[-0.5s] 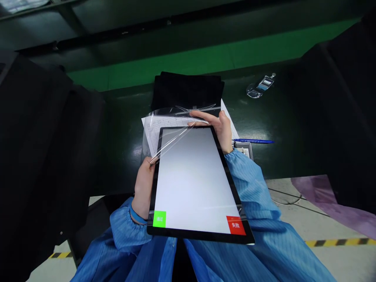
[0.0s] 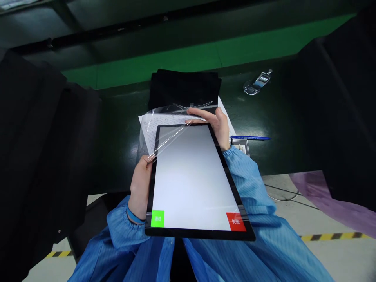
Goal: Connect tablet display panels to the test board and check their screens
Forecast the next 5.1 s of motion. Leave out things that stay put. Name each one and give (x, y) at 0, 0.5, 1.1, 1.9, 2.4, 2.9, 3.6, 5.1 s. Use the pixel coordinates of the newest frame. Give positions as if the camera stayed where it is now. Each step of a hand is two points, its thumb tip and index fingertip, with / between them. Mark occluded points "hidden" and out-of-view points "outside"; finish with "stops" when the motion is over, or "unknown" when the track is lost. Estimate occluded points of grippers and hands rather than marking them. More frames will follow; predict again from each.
tablet display panel: (193, 174) (184, 164) (179, 163) (175, 165) (175, 165) (165, 196) (166, 169) (152, 184)
orange flex cable: hidden hidden hidden (208, 156) (208, 156) (208, 156) (202, 162) (192, 155)
clear protective film: (167, 129) (188, 143) (179, 161) hidden hidden hidden hidden hidden
left hand: (159, 161)/(156, 158) (158, 157)/(158, 156) (151, 161)/(156, 158) (148, 160)/(149, 162) (148, 160)/(149, 162) (142, 179)/(156, 177) (162, 169)/(172, 154) (143, 199)/(154, 192)
right hand: (219, 101)/(187, 111) (242, 99)/(204, 114) (202, 168)/(193, 164) (236, 144)/(232, 142) (238, 145)/(232, 143) (200, 166)/(193, 164) (204, 173)/(200, 162) (172, 136)/(177, 140)

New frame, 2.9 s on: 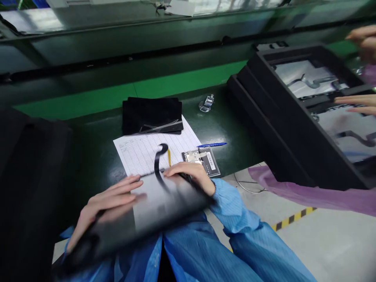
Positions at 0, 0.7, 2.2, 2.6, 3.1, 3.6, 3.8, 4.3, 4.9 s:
tablet display panel: (144, 215) (144, 188) (131, 206) (76, 85) (61, 93) stops
tablet display panel: (152, 117) (152, 117) (152, 117) (152, 117) (151, 116) (147, 116) (141, 133) (133, 191) (156, 180)
orange flex cable: (169, 157) (176, 175) (169, 169) (169, 169) (169, 169) (169, 169) (169, 169) (167, 169) (186, 171)
left hand: (118, 204)/(134, 198) (140, 189)/(147, 172) (123, 227)/(134, 216) (84, 202)/(75, 193) (108, 189)/(113, 182) (123, 187)/(128, 179) (118, 189)/(122, 171) (111, 191)/(109, 179) (135, 178)/(137, 168)
right hand: (172, 179)/(166, 178) (178, 184)/(172, 174) (146, 155)/(152, 158) (116, 72)/(120, 77) (137, 118)/(137, 103) (156, 106)/(153, 103) (161, 113)/(158, 115) (177, 162)/(176, 163) (179, 167)/(176, 171)

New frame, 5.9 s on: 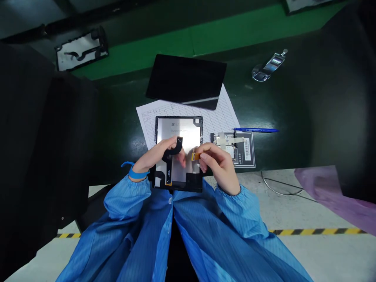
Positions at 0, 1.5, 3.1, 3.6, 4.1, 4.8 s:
tablet display panel: (178, 153) (178, 153) (176, 154) (168, 162) (160, 159) (178, 148)
orange flex cable: (197, 156) (202, 156) (202, 147) (202, 147) (202, 147) hidden
left hand: (180, 135)/(180, 163) (187, 157)/(189, 161) (171, 155)/(176, 146) (165, 147)/(169, 146) (129, 146)/(142, 140) (147, 146)/(159, 138)
right hand: (199, 153)/(196, 155) (193, 153)/(194, 159) (192, 186)/(188, 186) (175, 193)/(167, 198) (246, 140)/(237, 138) (233, 146)/(228, 138)

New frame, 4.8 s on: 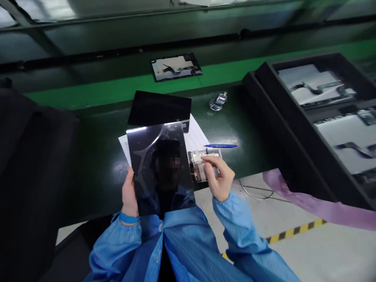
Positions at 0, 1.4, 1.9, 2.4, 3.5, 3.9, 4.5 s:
tablet display panel: (160, 169) (170, 185) (174, 186) (172, 186) (169, 186) (171, 187) (173, 196)
clear protective film: hidden (168, 185) (165, 209) (172, 224) (166, 188) (148, 175) (141, 156)
left hand: (130, 170)/(142, 162) (139, 181)/(149, 177) (138, 187)/(147, 185) (136, 186)/(145, 181) (141, 181)/(151, 181) (145, 182)/(153, 179) (142, 177)/(152, 171)
right hand: (204, 162)/(199, 156) (191, 152)/(197, 161) (209, 245)/(214, 248) (222, 250)/(231, 252) (196, 162)/(188, 153) (176, 172)/(166, 150) (195, 130)/(174, 128)

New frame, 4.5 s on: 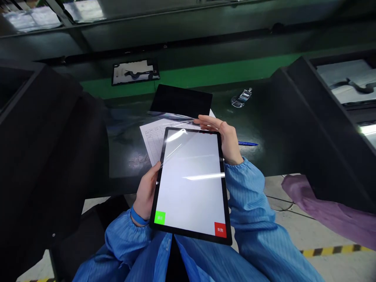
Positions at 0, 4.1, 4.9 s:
tablet display panel: (192, 182) (182, 165) (168, 163)
left hand: (162, 162)/(171, 158) (155, 175)/(160, 164) (142, 176)/(146, 165)
right hand: (223, 119)/(199, 117) (178, 185)/(176, 160) (231, 151)/(227, 148)

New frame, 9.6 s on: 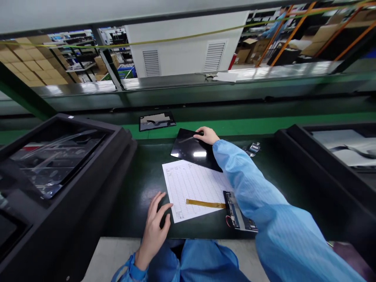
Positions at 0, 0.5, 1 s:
tablet display panel: (196, 148) (199, 170) (204, 201)
left hand: (165, 213)/(173, 205) (178, 205)/(176, 190) (179, 222)/(174, 210)

